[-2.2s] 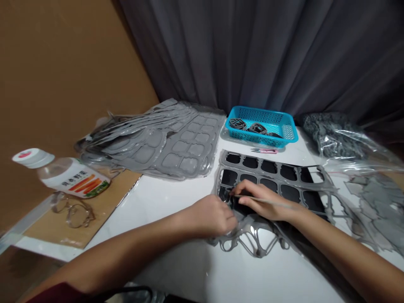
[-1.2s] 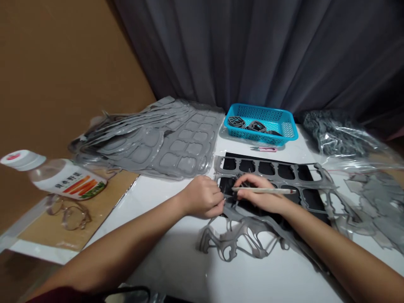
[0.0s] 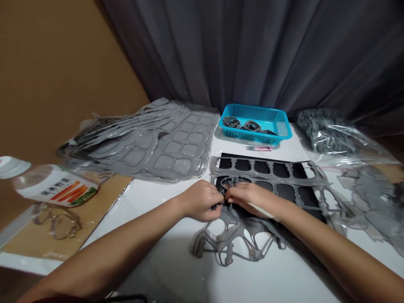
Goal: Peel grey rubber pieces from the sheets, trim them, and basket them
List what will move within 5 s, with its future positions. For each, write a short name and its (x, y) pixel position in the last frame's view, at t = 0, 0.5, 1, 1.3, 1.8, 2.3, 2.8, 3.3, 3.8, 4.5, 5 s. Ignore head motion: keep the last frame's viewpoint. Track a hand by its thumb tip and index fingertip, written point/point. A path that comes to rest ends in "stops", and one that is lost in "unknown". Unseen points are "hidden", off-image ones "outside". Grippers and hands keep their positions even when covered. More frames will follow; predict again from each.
white pen-shaped trimming tool: (254, 207) (251, 185) (260, 165) (256, 163) (302, 155) (271, 190) (281, 193) (274, 206) (316, 174) (292, 192) (293, 196)
grey rubber lattice sheet: (265, 213) (260, 203) (262, 200) (260, 198) (261, 199) (261, 206) (261, 206) (261, 206) (263, 199) (267, 203) (266, 204)
bunch of thin grey rubber rings: (228, 184) (224, 177) (234, 171) (234, 160) (276, 162) (246, 178) (249, 180) (241, 177) (283, 156) (262, 181) (263, 182)
left hand: (218, 205)/(217, 206) (220, 199)/(222, 193) (223, 187)/(225, 186) (224, 186)/(221, 188) (225, 194)/(224, 188) (229, 205)/(235, 193) (232, 206)/(236, 193) (231, 207)/(239, 194) (229, 204)/(231, 192) (256, 212)/(255, 194) (255, 211)/(254, 194)
right hand: (229, 199)/(227, 202) (231, 184)/(229, 186) (236, 167)/(237, 171) (238, 155)/(238, 157) (279, 146)/(274, 153) (245, 195)/(246, 195) (254, 193)/(257, 198) (248, 187)/(245, 189) (286, 162)/(281, 165) (267, 196)/(266, 195) (268, 197)/(271, 199)

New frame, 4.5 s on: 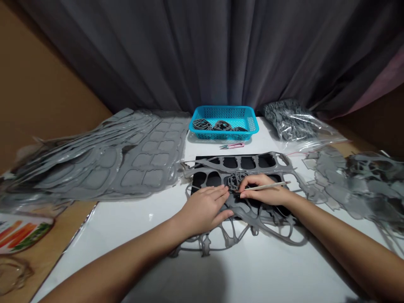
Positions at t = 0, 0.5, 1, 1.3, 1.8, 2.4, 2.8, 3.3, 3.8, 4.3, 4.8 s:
white pen-shaped trimming tool: (262, 187) (262, 191) (271, 186) (264, 189) (278, 186) (274, 181) (268, 188) (268, 191) (267, 197) (283, 144) (296, 172)
grey rubber lattice sheet: (242, 202) (241, 203) (241, 203) (241, 203) (241, 203) (241, 203) (241, 203) (241, 203) (238, 201) (238, 194) (238, 197)
bunch of thin grey rubber rings: (235, 182) (235, 182) (239, 182) (236, 182) (245, 185) (241, 183) (239, 183) (238, 183) (233, 178) (259, 137) (254, 178)
right hand: (240, 195)/(241, 194) (241, 196)/(245, 197) (245, 194)/(249, 194) (240, 196)/(244, 196) (253, 195)/(258, 197) (249, 188)/(254, 188) (243, 195)/(246, 196) (243, 197)/(247, 199) (239, 184)/(237, 186) (261, 135)/(263, 137) (271, 156)/(276, 158)

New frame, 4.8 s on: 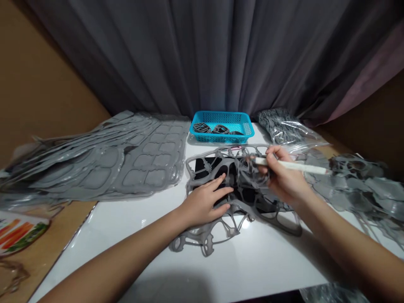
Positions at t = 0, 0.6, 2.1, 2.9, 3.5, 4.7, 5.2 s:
white pen-shaped trimming tool: (289, 165) (276, 188) (263, 202) (273, 181) (276, 178) (283, 179) (281, 182)
grey rubber lattice sheet: (239, 191) (238, 180) (238, 183) (239, 187) stops
bunch of thin grey rubber rings: (254, 172) (248, 199) (246, 206) (251, 176) (252, 176) (258, 176) (255, 178)
left hand: (227, 204)/(232, 190) (226, 185)/(225, 189) (234, 197)/(235, 196) (234, 187)/(229, 179) (245, 207)/(238, 197) (246, 207)/(245, 193) (248, 206)/(250, 191)
right hand: (269, 151)/(272, 154) (260, 182)/(259, 184) (259, 176)/(250, 203) (253, 185)/(249, 185) (255, 188)/(255, 188) (263, 187)/(266, 189) (260, 189)/(262, 191)

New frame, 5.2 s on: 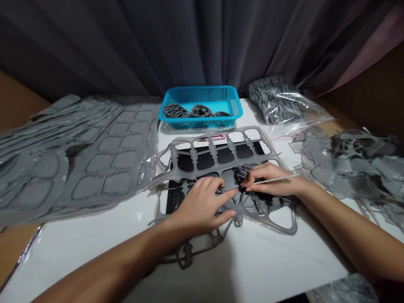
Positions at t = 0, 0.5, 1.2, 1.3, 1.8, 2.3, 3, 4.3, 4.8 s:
white pen-shaped trimming tool: (273, 180) (279, 171) (270, 181) (268, 181) (274, 177) (269, 182) (271, 176) (265, 179) (270, 174)
bunch of thin grey rubber rings: (242, 176) (250, 161) (241, 176) (240, 175) (244, 173) (240, 174) (240, 180) (237, 184) (241, 171)
left hand: (234, 212)/(237, 191) (233, 212)/(237, 191) (228, 212)/(231, 194) (228, 211)/(231, 193) (228, 211)/(230, 194) (229, 212)/(231, 194) (227, 195)/(229, 194) (226, 197)/(229, 199) (227, 199)/(225, 203)
right hand: (247, 190)/(250, 191) (249, 172)/(247, 174) (244, 192)/(243, 191) (242, 192)/(241, 191) (248, 187)/(249, 190) (244, 193)/(243, 191) (242, 186)/(244, 187) (240, 191)/(241, 191) (240, 178)/(238, 180)

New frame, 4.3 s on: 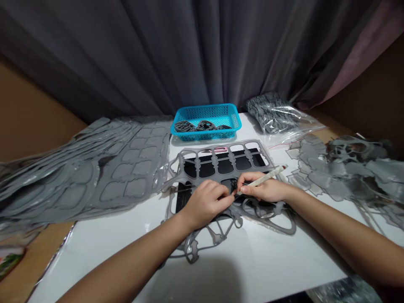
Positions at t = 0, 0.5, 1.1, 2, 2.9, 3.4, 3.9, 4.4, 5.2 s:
white pen-shaped trimming tool: (261, 179) (266, 176) (264, 169) (258, 168) (287, 181) (281, 192) (281, 194) (289, 188) (285, 197)
bunch of thin grey rubber rings: (237, 185) (241, 175) (242, 178) (234, 164) (256, 173) (254, 180) (252, 181) (259, 183) (248, 185)
left hand: (228, 197)/(231, 199) (229, 199)/(228, 204) (229, 200)/(229, 198) (232, 201)/(232, 204) (234, 216)/(247, 198) (230, 218)/(243, 198) (231, 218)/(242, 198) (241, 230)/(247, 200) (244, 225)/(244, 200)
right hand: (239, 190)/(241, 192) (240, 180)/(239, 182) (243, 178)/(246, 182) (232, 166)/(236, 167) (259, 185)/(258, 184) (255, 199)/(252, 198) (253, 200)/(250, 200) (262, 197)/(263, 199) (253, 192)/(250, 195)

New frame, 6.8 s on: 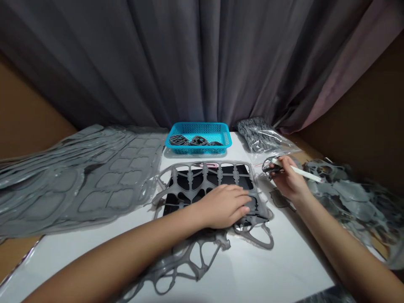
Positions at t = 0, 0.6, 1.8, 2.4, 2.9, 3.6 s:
white pen-shaped trimming tool: (298, 171) (273, 194) (280, 190) (273, 204) (316, 172) (370, 224)
bunch of thin grey rubber rings: (271, 167) (253, 183) (256, 186) (250, 188) (295, 164) (338, 199)
left hand: (246, 210)/(249, 201) (237, 200)/(230, 175) (242, 205)/(243, 204) (237, 208)/(243, 210) (238, 212)/(244, 212) (189, 291)/(188, 276)
right hand: (282, 158)/(277, 163) (251, 199)/(250, 198) (256, 198)/(258, 199) (248, 204)/(243, 205) (300, 154)/(296, 153) (364, 201)/(332, 212)

